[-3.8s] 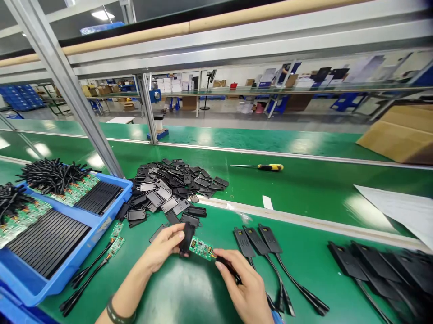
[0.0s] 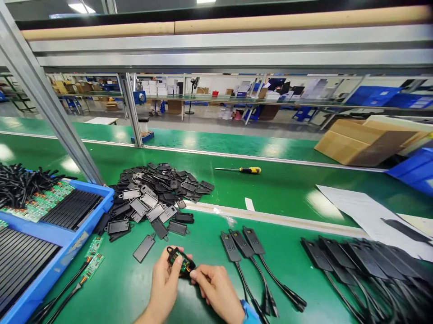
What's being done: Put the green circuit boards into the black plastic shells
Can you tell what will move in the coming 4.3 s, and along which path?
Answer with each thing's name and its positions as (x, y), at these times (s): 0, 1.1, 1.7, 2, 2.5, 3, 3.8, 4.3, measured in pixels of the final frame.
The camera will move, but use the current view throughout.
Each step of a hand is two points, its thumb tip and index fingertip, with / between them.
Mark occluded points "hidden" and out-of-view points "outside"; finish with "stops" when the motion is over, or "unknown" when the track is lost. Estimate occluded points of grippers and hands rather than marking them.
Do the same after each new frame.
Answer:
green circuit board with cables: (181, 263) (190, 272) (179, 255) (177, 250) (176, 250) (171, 246) hidden hidden
black plastic shell base: (181, 265) (188, 273) (179, 256) (178, 251) (177, 252) (171, 248) (194, 268) (192, 263)
black plastic shell lid: hidden hidden hidden hidden (195, 200) (198, 245) (197, 266) (194, 261)
left hand: (182, 256)/(183, 252) (194, 276)/(197, 282) (190, 264)/(185, 243) (188, 260)/(185, 246) (187, 258)/(184, 247) (183, 254)/(178, 243) (210, 289)/(206, 274) (205, 278)/(199, 254)
right hand: (190, 268)/(192, 287) (197, 270)/(195, 272) (231, 213)/(231, 215) (199, 203)/(201, 201) (197, 199)/(196, 200) (206, 244)/(203, 242) (202, 252)/(203, 249) (197, 254)/(195, 247)

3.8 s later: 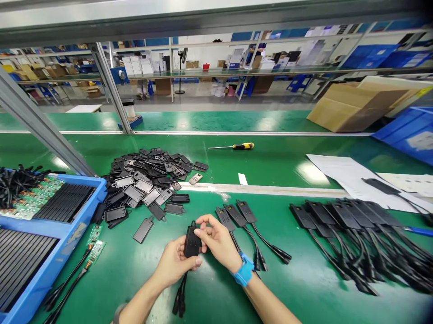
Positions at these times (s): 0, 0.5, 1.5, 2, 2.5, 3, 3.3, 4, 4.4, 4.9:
black plastic shell base: (191, 243) (189, 239) (218, 224) stops
black plastic shell lid: (193, 241) (190, 238) (218, 222) stops
green circuit board with cables: (96, 251) (96, 251) (133, 241) (183, 225) (179, 228) (178, 231) (178, 234) stops
black plastic shell base: (143, 230) (143, 230) (143, 230) (160, 217) (178, 231) (178, 234) (177, 236) stops
left hand: (205, 259)/(201, 247) (200, 251)/(195, 231) (123, 278)/(123, 266) (163, 226)/(157, 210) (182, 235)/(179, 218) (179, 234)/(176, 216) (177, 230)/(177, 222) (177, 230)/(176, 225) stops
right hand: (196, 229)/(197, 226) (192, 232)/(190, 225) (181, 263)/(173, 253) (197, 240)/(192, 235) (204, 246)/(186, 234) (199, 247)/(185, 233) (196, 249)/(181, 240) (185, 248)/(192, 262) (183, 249)/(186, 263) (181, 251)/(191, 263)

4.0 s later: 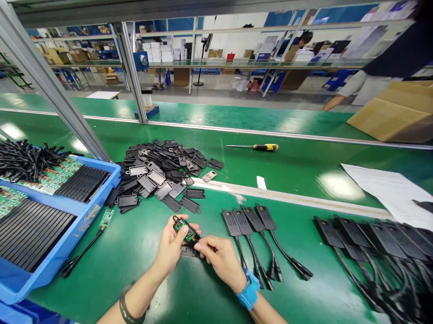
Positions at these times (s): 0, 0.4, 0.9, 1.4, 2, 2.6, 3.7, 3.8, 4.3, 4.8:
green circuit board with cables: (185, 231) (186, 232) (184, 231) (193, 242) (192, 240) (178, 223) hidden hidden hidden hidden
black plastic shell base: (185, 233) (186, 234) (185, 233) (192, 242) (191, 240) (178, 224) (196, 240) (197, 239) (198, 237) (216, 224)
black plastic shell lid: (209, 176) (209, 176) (209, 176) (209, 176) (209, 176) (206, 177) (199, 238) (200, 237) (199, 236) (216, 223)
left hand: (189, 224)/(187, 218) (188, 224)/(187, 217) (190, 226)/(189, 219) (204, 243)/(205, 247) (198, 241)/(201, 235) (188, 229)/(184, 214) (210, 260)/(207, 241) (211, 259)/(207, 242) (210, 248)/(207, 232) (144, 240)/(150, 224)
right hand: (195, 242)/(201, 257) (193, 243)/(194, 257) (191, 245)/(200, 258) (202, 241)/(196, 239) (206, 229)/(204, 235) (210, 181)/(209, 180) (206, 226)/(209, 228) (207, 225)/(210, 228) (203, 228)/(200, 227) (218, 232)/(215, 214)

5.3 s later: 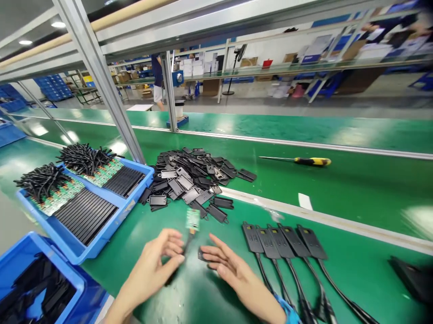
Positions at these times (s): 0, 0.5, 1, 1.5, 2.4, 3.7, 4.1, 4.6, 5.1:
green circuit board with cables: (193, 219) (235, 220) (223, 222) (218, 222) (212, 229) (214, 233) (218, 238) (219, 244) (212, 232)
black plastic shell base: hidden (203, 206) (215, 215) (217, 223) (213, 229) (214, 233) (220, 239) (220, 243) (214, 233)
left hand: (177, 252)/(179, 239) (202, 212)/(203, 213) (212, 212)/(218, 221) (225, 230)/(214, 205) (216, 220)/(213, 215) (218, 225)/(214, 221) (229, 237)/(230, 232) (228, 249)/(235, 247) (224, 232)/(223, 226)
right hand: (218, 261)/(209, 240) (251, 235)/(246, 235) (240, 237)/(236, 236) (237, 239)/(236, 237) (223, 244)/(226, 247) (224, 239)/(230, 254) (233, 241)/(227, 241) (231, 243)/(227, 242) (244, 226)/(244, 229)

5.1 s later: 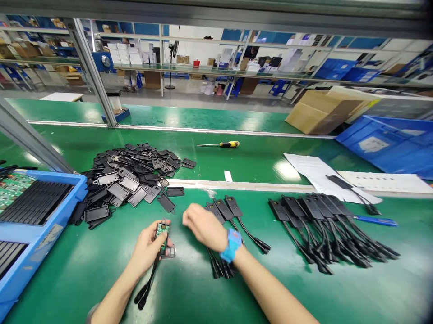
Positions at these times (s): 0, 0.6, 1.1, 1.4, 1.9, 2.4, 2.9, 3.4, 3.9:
black plastic shell lid: (191, 216) (191, 216) (191, 216) (191, 216) (191, 216) (191, 216) (191, 216) (191, 216) (197, 235)
green circuit board with cables: (162, 233) (153, 220) (159, 224) (161, 225) (173, 235) hidden hidden hidden hidden
black plastic shell base: (162, 235) (153, 221) (159, 226) (161, 226) (172, 236) (175, 237) (176, 240) (185, 221) (185, 236)
black plastic shell lid: (189, 164) (185, 163) (186, 164) (183, 164) (176, 231) (174, 234) (175, 236) (185, 219) (186, 238)
black plastic shell lid: (168, 252) (168, 252) (168, 252) (168, 252) (168, 252) (168, 252) (168, 252) (168, 252) (181, 251)
left hand: (170, 231)/(171, 223) (163, 228)/(158, 212) (169, 232)/(165, 220) (171, 235)/(168, 223) (186, 254)/(184, 234) (189, 255)/(186, 236) (186, 247)/(186, 234) (174, 240)/(162, 210) (182, 248)/(180, 221)
right hand: (187, 217)/(188, 220) (190, 166)/(191, 165) (187, 166)/(189, 162) (188, 170)/(187, 164) (186, 229)/(185, 215) (183, 231)/(183, 223) (185, 225)/(179, 231) (187, 230)/(185, 208) (178, 260)/(187, 225)

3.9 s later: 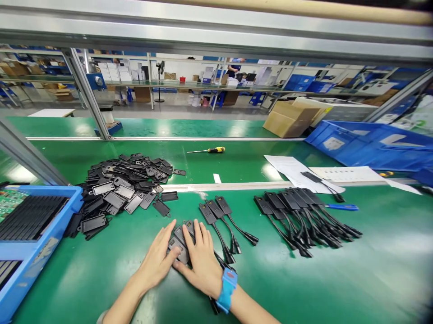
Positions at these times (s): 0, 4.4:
left hand: (179, 246)/(176, 222) (168, 237)/(170, 224)

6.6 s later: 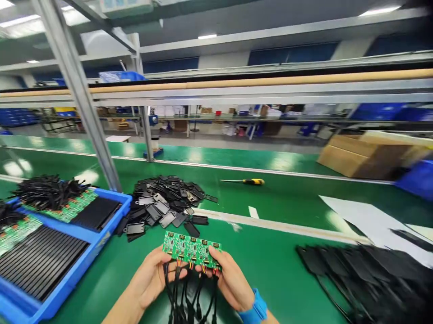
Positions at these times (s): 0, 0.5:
strip of green circuit boards with cables: (192, 249) (205, 254)
left hand: (175, 254)/(176, 248) (197, 249)/(198, 254)
right hand: (208, 245)/(198, 249) (217, 246)/(212, 256)

